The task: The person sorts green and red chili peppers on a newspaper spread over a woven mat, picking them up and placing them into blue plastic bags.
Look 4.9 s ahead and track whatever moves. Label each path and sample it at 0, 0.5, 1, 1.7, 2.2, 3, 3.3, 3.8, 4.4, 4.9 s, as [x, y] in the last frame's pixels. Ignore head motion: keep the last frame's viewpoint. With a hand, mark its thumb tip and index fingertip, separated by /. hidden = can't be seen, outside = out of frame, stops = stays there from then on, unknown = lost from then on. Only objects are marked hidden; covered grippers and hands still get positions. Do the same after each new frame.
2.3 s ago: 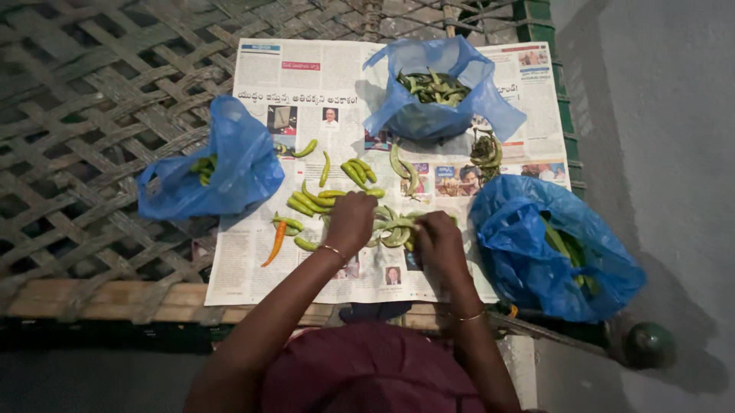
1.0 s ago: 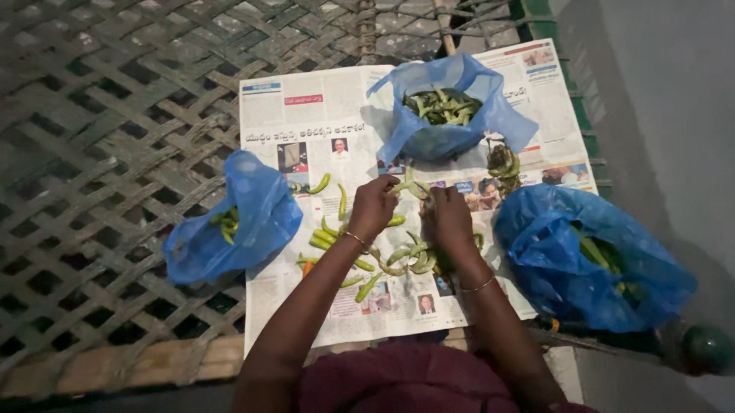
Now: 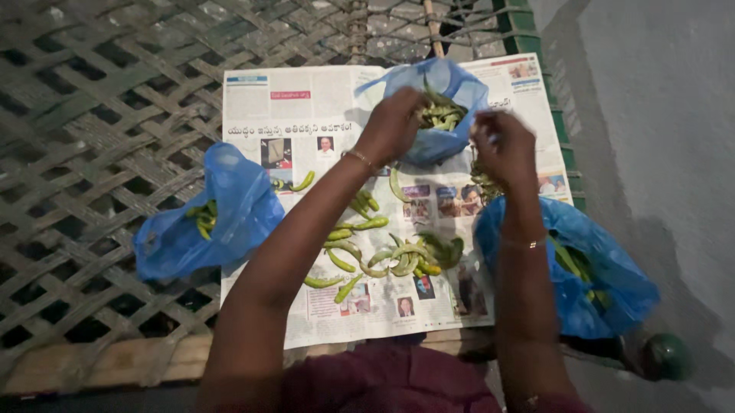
long pale green bean pod: [395, 187] [401, 200] [397, 186] [414, 159] hidden hidden hidden hidden hidden hidden
bunch of curved flat bean pods: hidden hidden hidden hidden hidden [435, 262] [435, 262] [417, 267] [423, 260] [423, 260]
pale green bean pods: hidden hidden hidden hidden [409, 256] [379, 226] [379, 218] stops
left hand: [414, 118]/[424, 109] [393, 194]/[395, 193] [393, 195]/[390, 190] [411, 175]/[408, 152] [419, 232]/[422, 207] [350, 220]/[355, 203] [341, 229]/[344, 219] [369, 260]/[374, 252] [339, 256]/[340, 247] [353, 255]/[352, 244]
right hand: [471, 134]/[474, 121] [441, 219]/[438, 207] [427, 213]/[426, 204] [449, 213]/[451, 207] [451, 255]/[453, 235] [436, 229]/[439, 209] [456, 263]/[457, 240] [425, 265]/[422, 254] [425, 237]/[424, 234] [448, 241]/[443, 235]

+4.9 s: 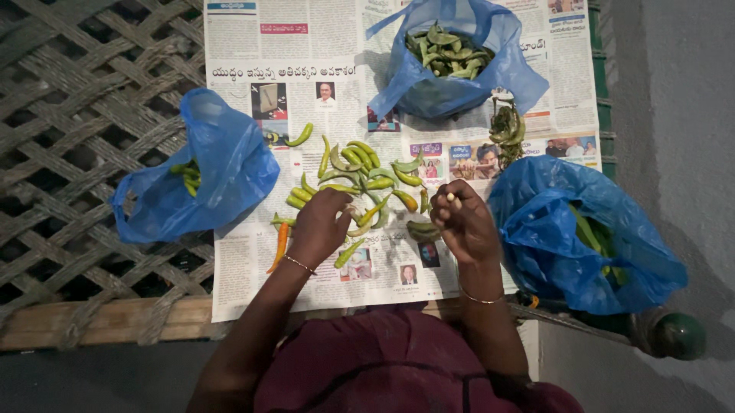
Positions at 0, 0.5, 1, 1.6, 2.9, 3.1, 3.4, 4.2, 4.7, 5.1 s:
blue plastic bag of flat beans: [450, 61] [450, 61] [450, 61] [450, 61] [447, 52] [455, 42] [445, 38] [443, 47] [437, 58] [443, 49]
left hand: [350, 212]/[349, 201] [333, 169]/[326, 168] [349, 154]/[336, 157] [323, 150]/[316, 147] [404, 68]/[403, 53] [426, 22]/outside [411, 42]/[406, 21] [403, 40]/[397, 1] [389, 53]/[387, 6] [411, 50]/outside
right hand: [455, 200]/[449, 193] [489, 89]/[496, 68] [398, 201]/[399, 194] [378, 202]/[377, 192] [491, 64]/[494, 56] [495, 21]/[500, 2] [472, 53]/[476, 30] [482, 38]/[486, 20] [451, 65]/[431, 34] [445, 60]/[434, 26]

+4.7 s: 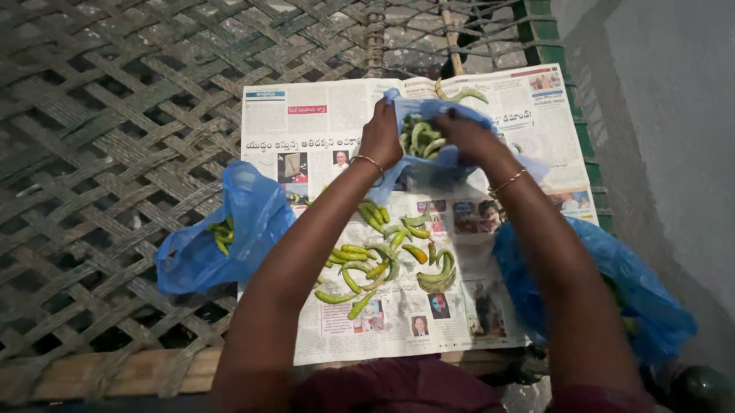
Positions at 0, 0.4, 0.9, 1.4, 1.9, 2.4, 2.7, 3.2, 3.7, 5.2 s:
pale green bean pods: [402, 225] [402, 225] [402, 225] [402, 225] [416, 236] [418, 222] [419, 214] hidden hidden hidden
left hand: [395, 139]/[392, 104] [414, 136]/[412, 94] [395, 141]/[402, 101] [400, 129]/[404, 87] [401, 219]/[403, 212] [383, 249]/[385, 245] [401, 216]/[396, 202] [401, 224]/[400, 211] [357, 266]/[363, 256] [385, 299]/[381, 293]
right hand: [449, 147]/[430, 124] [444, 144]/[432, 118] [476, 140]/[473, 124] [501, 130]/[496, 115] [433, 229]/[427, 214] [436, 251]/[435, 244] [449, 228]/[447, 218] [446, 225]/[446, 215] [469, 282]/[464, 272] [449, 286]/[454, 274]

